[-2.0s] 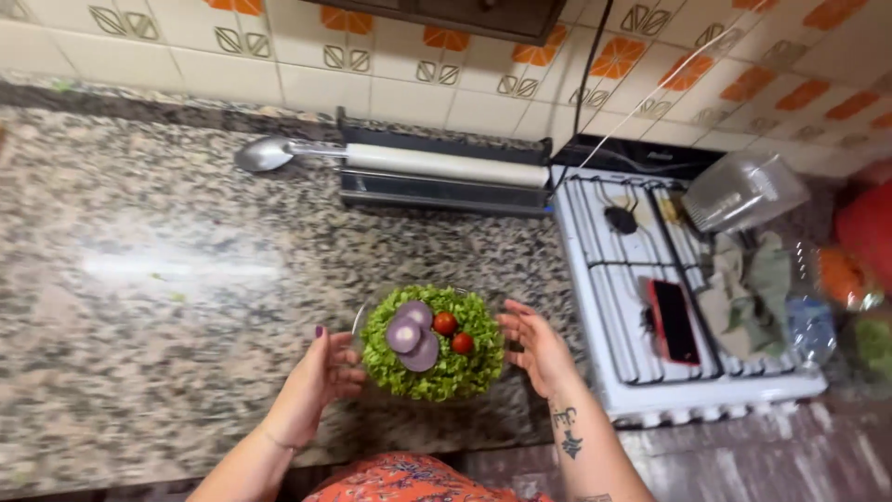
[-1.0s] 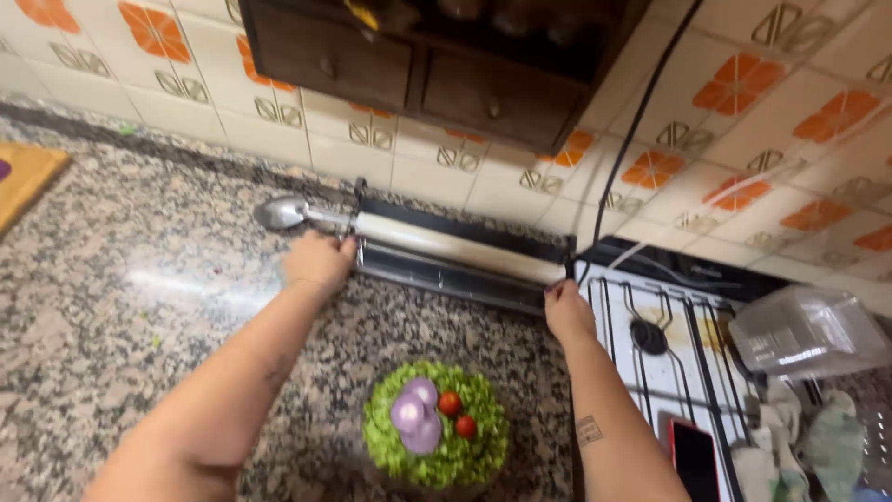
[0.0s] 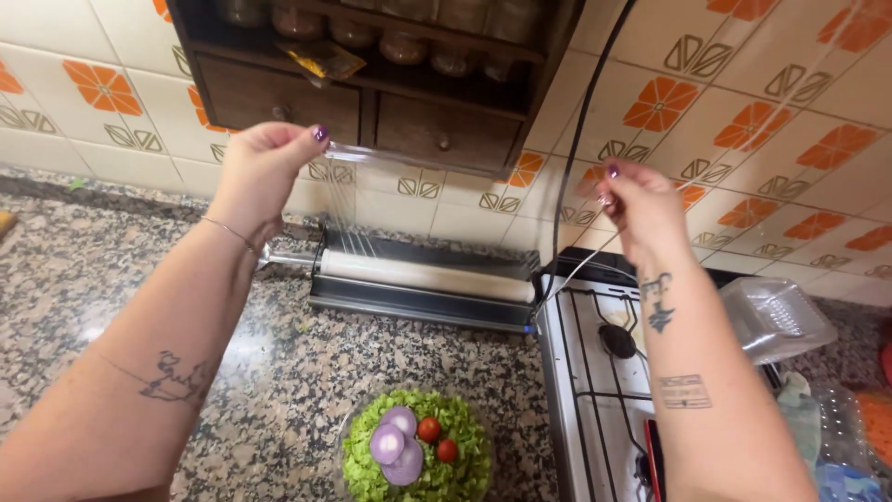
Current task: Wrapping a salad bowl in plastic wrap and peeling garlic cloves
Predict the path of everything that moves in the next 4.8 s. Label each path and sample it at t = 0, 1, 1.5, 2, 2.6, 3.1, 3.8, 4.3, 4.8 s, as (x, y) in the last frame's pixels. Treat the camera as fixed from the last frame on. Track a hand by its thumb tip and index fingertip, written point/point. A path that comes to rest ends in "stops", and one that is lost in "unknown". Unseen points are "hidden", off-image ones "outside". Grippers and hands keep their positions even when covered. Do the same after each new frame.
clear salad bowl with lettuce, onion and tomatoes: (415, 448) (415, 448) (415, 448) (415, 448) (415, 448) (415, 448) (415, 448) (423, 429) (431, 425)
sheet of clear plastic wrap: (449, 212) (418, 450) (414, 462) (411, 462) (414, 449) (424, 447) (426, 409) (423, 388) (431, 391)
left hand: (330, 129)/(325, 138) outside outside outside outside outside outside (398, 482)/(413, 489) (385, 463)/(388, 456)
right hand: (609, 176)/(611, 164) outside outside outside outside outside outside (459, 487)/outside (470, 478)/(452, 475)

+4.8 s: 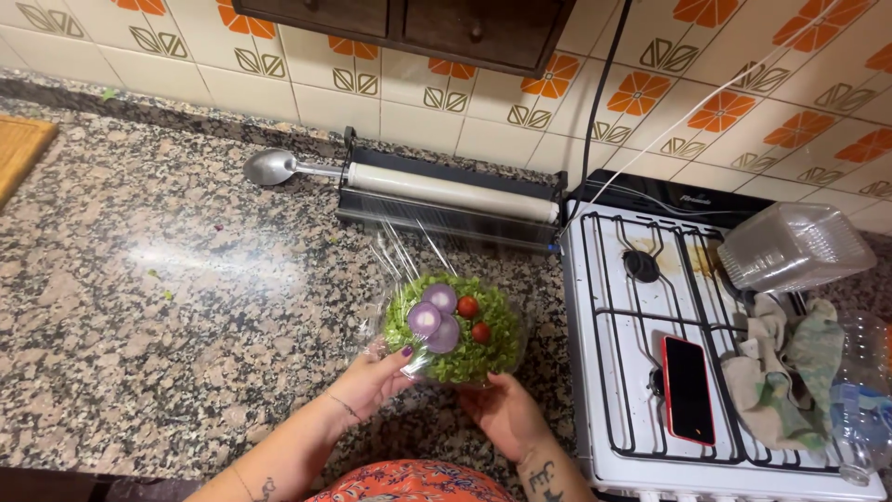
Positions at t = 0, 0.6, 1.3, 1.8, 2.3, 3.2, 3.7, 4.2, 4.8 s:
clear salad bowl with lettuce, onion and tomatoes: (453, 329) (444, 337) (447, 333) (447, 333) (447, 333) (446, 336) (448, 395) (443, 439) (436, 460)
sheet of clear plastic wrap: (453, 296) (445, 291) (444, 297) (441, 281) (446, 298) (445, 320) (434, 372) (426, 414) (414, 448)
left hand: (410, 354)/(413, 351) (378, 333)/(381, 337) (356, 231)/(357, 239) (542, 254)/(557, 242) (463, 236)/(466, 233) (404, 237)/(399, 253) (386, 291)/(384, 320) (381, 342)/(366, 386) (360, 339)/(358, 391)
right hand: (488, 374)/(472, 372) (496, 370)/(491, 361) (533, 257)/(532, 269) (536, 257)/(540, 266) (537, 267)/(530, 274) (484, 257)/(486, 267) (511, 393)/(484, 371) unknown

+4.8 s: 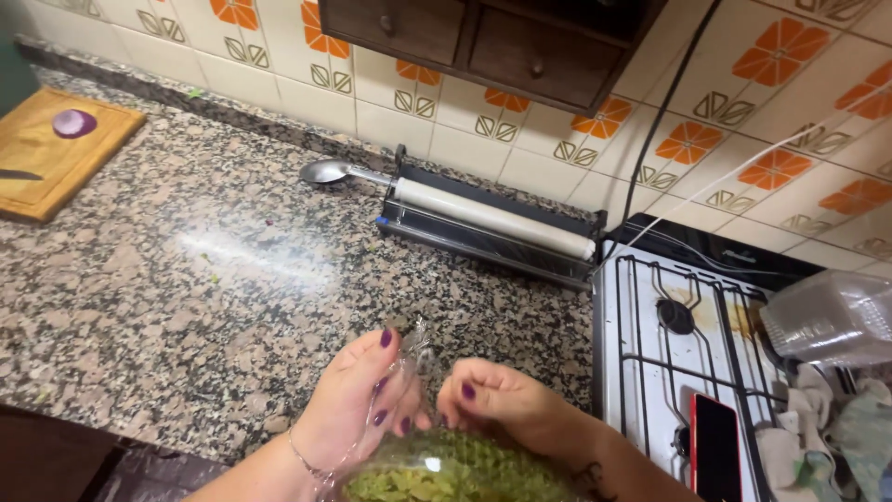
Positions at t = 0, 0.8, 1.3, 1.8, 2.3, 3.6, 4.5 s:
clear salad bowl with lettuce, onion and tomatoes: (453, 474) (452, 487) (472, 477) (482, 384) (421, 390) (319, 478) (322, 482)
sheet of clear plastic wrap: (438, 455) (443, 479) (464, 474) (477, 380) (425, 384) (363, 467) (336, 474)
left hand: (399, 340)/(390, 389) (387, 416)/(384, 434) (392, 435)/(400, 443) (351, 393)/(431, 405) (377, 348)/(400, 373) (313, 400)/(322, 408) (331, 433)/(351, 433)
right hand: (456, 398)/(455, 418) (470, 472)/(421, 468) (498, 414)/(466, 413) (538, 374)/(482, 376) (482, 432)/(494, 441) (503, 359)/(482, 375) (364, 433)/(329, 432)

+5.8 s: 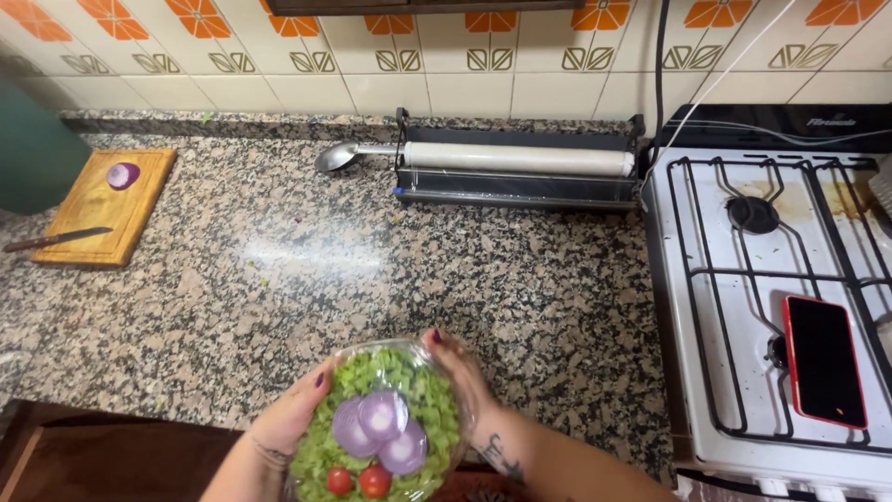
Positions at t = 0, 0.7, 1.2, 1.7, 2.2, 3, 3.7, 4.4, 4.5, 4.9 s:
clear salad bowl with lettuce, onion and tomatoes: (379, 425) (386, 414) (374, 431) (382, 432) (437, 479) (444, 355) (375, 430) (347, 447) (347, 447) (349, 465)
sheet of clear plastic wrap: (382, 418) (390, 409) (375, 425) (383, 426) (437, 473) (446, 349) (373, 434) (352, 440) (353, 440) (351, 463)
left hand: (333, 373)/(363, 354) (328, 367)/(390, 363) (314, 417)/(385, 397) (335, 404)/(390, 383) (459, 370)/(458, 340) (366, 318)/(420, 327) (344, 345)/(357, 344) (323, 359)/(331, 362) (321, 361)/(330, 374) (307, 388)/(346, 410)
right hand: (431, 340)/(417, 342) (464, 410)/(437, 382) (448, 444)/(421, 419) (447, 417)/(424, 383) (472, 400)/(437, 412) (508, 434)/(495, 356) (448, 404)/(440, 419) (450, 420)/(422, 395) (418, 453)/(391, 420) (416, 467)/(405, 450)

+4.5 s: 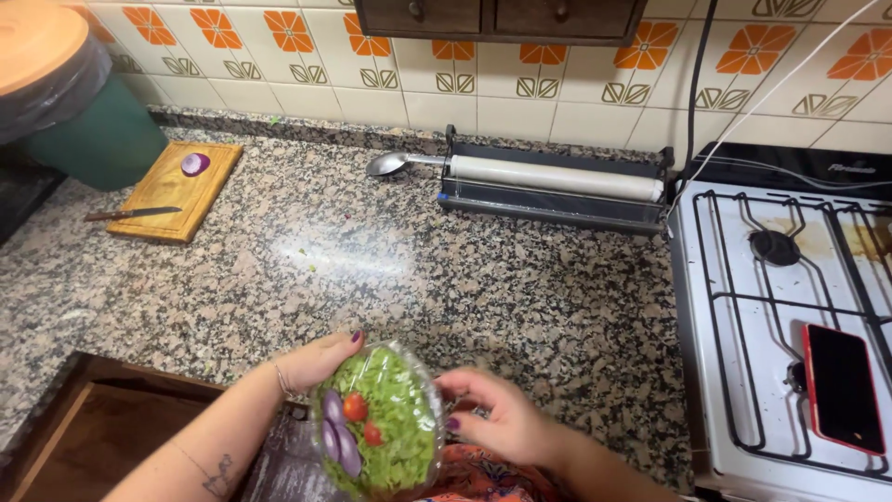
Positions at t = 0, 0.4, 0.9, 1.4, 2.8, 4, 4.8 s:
clear salad bowl with lettuce, onion and tomatoes: (379, 421) (383, 433) (383, 434) (362, 436) (364, 428) (380, 421) (397, 449)
sheet of clear plastic wrap: (385, 416) (388, 427) (389, 429) (374, 424) (388, 410) (386, 407) (402, 445)
left hand: (365, 337)/(366, 356) (355, 355)/(381, 386) (366, 360)/(381, 387) (367, 357)/(359, 365) (353, 351)/(344, 358) (354, 367)/(378, 381) (354, 431)/(376, 399)
right hand: (452, 420)/(431, 388) (449, 434)/(441, 417) (434, 394)/(416, 369) (471, 373)/(460, 382) (476, 366)/(473, 384) (415, 351)/(415, 370) (396, 403)/(391, 404)

